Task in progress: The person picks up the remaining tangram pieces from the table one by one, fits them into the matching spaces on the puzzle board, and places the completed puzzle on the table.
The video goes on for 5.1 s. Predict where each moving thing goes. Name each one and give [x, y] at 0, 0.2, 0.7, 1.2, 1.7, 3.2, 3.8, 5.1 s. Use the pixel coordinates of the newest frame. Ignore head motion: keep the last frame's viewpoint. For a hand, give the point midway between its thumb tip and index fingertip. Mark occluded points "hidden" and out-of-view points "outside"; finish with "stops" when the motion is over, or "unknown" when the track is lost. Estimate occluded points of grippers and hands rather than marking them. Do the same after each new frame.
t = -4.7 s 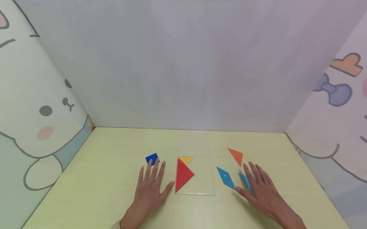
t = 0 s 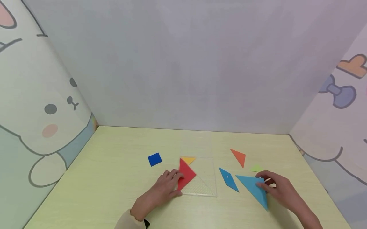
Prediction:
large light blue triangle: [256, 188] [256, 187] [252, 184] [245, 183] [238, 181] [219, 182] [211, 185] [200, 187]
right hand: [259, 184] [259, 183] [255, 179] [247, 176] [240, 175] [219, 174] [211, 177] [197, 181]

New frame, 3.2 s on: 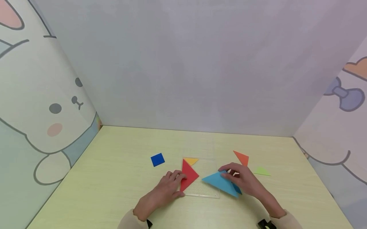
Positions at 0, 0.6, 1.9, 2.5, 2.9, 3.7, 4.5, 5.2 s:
large light blue triangle: [222, 183] [214, 186] [202, 188] stops
right hand: [222, 176] [214, 179] [199, 182] [197, 183] [197, 182] [197, 184] [198, 187] [198, 188]

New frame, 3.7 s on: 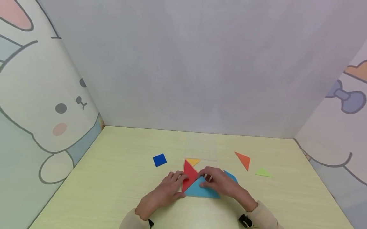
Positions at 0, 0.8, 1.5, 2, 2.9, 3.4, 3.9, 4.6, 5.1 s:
right hand: [199, 184] [200, 188] [200, 189] [204, 188] [210, 180] [217, 176] [224, 177] [231, 180] [232, 181]

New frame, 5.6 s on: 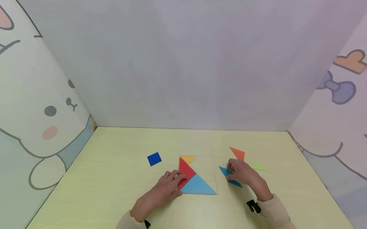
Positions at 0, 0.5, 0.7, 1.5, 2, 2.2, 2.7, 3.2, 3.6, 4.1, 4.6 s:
blue parallelogram: [231, 177] [233, 173] [234, 173] [231, 175] [227, 175] [224, 175] [219, 175] [214, 176] [212, 177] [212, 178] [213, 180]
right hand: [228, 176] [231, 174] [230, 173] [227, 171] [223, 170] [221, 170] [217, 169] [214, 170] [212, 172] [212, 174] [212, 175]

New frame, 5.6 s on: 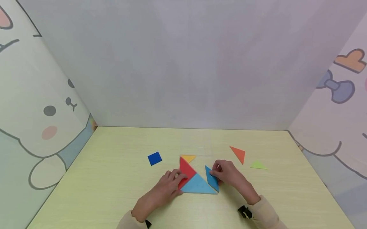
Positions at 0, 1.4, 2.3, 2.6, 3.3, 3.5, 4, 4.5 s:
left hand: [185, 189] [184, 189] [185, 188] [185, 188] [185, 188] [185, 187] [175, 175] [170, 171]
right hand: [213, 176] [211, 176] [210, 182] [210, 181] [214, 182] stops

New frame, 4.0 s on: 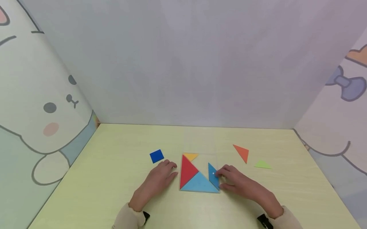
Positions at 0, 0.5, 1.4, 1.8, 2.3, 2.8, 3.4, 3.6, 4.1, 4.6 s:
dark blue square: [157, 156] [157, 156] [157, 156] [157, 155] [157, 154] [157, 154] [159, 157] [160, 157] [163, 157] [168, 156]
left hand: [177, 174] [171, 169] [160, 160] [156, 157] [154, 155] [154, 155] [156, 156] [157, 156] [160, 155] [166, 155]

